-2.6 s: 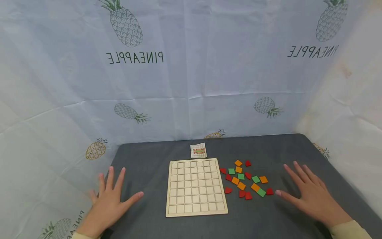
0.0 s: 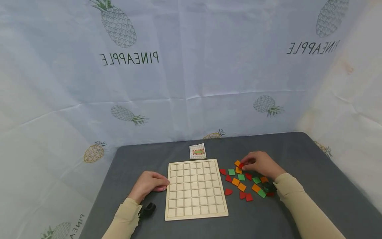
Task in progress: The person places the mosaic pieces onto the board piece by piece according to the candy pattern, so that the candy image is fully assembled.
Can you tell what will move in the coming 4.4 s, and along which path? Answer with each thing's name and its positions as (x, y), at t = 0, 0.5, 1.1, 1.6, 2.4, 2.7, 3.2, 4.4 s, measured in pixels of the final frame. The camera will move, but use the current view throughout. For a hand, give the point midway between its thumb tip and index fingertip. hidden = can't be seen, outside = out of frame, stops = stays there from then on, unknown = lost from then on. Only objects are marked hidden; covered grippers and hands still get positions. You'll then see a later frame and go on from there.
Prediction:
red quarter-circle tile: (241, 165) (221, 173) (215, 176) stops
orange square tile: (264, 179) (264, 179) (264, 179) (264, 179) (264, 179) (264, 179) (264, 180) (231, 173)
right hand: (242, 168) (222, 175) (216, 179) (216, 179) (229, 175) (255, 179) (267, 182) (234, 176)

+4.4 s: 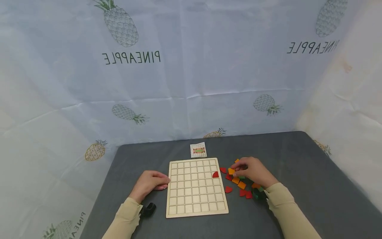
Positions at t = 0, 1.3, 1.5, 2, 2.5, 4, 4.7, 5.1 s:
orange square tile: (232, 171) (216, 181) stops
right hand: (234, 174) (218, 184) (218, 184) (219, 178) (217, 176) (270, 191) (255, 179) (249, 177)

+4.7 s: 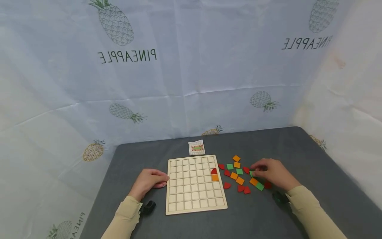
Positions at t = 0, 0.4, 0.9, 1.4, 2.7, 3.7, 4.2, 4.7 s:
red quarter-circle tile: (247, 171) (246, 170) (246, 170) (246, 170) (216, 184) stops
right hand: (253, 175) (247, 174) (247, 173) (248, 174) (217, 188) (232, 171) (233, 168) (229, 173)

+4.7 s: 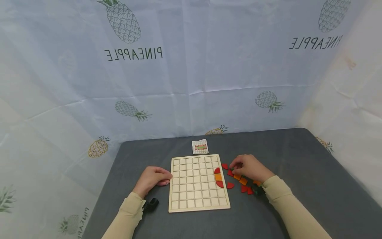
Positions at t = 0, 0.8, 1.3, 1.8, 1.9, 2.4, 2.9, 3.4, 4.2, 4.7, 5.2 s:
red quarter-circle tile: (230, 173) (230, 174) (230, 174) (230, 173) (230, 173) (230, 174) (230, 172) (218, 169) (208, 170) stops
right hand: (232, 173) (231, 175) (230, 177) (231, 177) (231, 177) (231, 176) (230, 177) (218, 173) (208, 173) (208, 173) (237, 169)

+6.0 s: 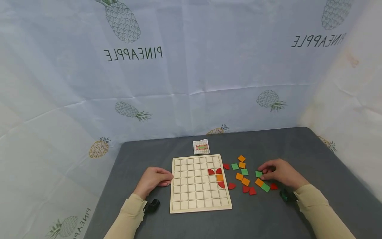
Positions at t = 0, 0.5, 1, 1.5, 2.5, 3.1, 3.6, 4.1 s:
green square tile: (259, 174) (253, 171) (223, 176) (213, 178) stops
right hand: (262, 177) (255, 174) (224, 179) (214, 180) (231, 177) (254, 188) (251, 193) (245, 194)

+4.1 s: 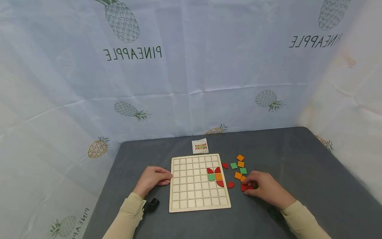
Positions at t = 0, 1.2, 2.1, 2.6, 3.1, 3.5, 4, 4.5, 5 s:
red quarter-circle tile: (244, 188) (213, 184) stops
green square tile: (264, 186) (264, 186) (264, 186) (264, 186) (264, 186) (264, 186) (264, 185) (262, 183) (224, 170)
right hand: (244, 193) (212, 188) (215, 184) (235, 176) (248, 176) (260, 184) (264, 191) (261, 187) (224, 174)

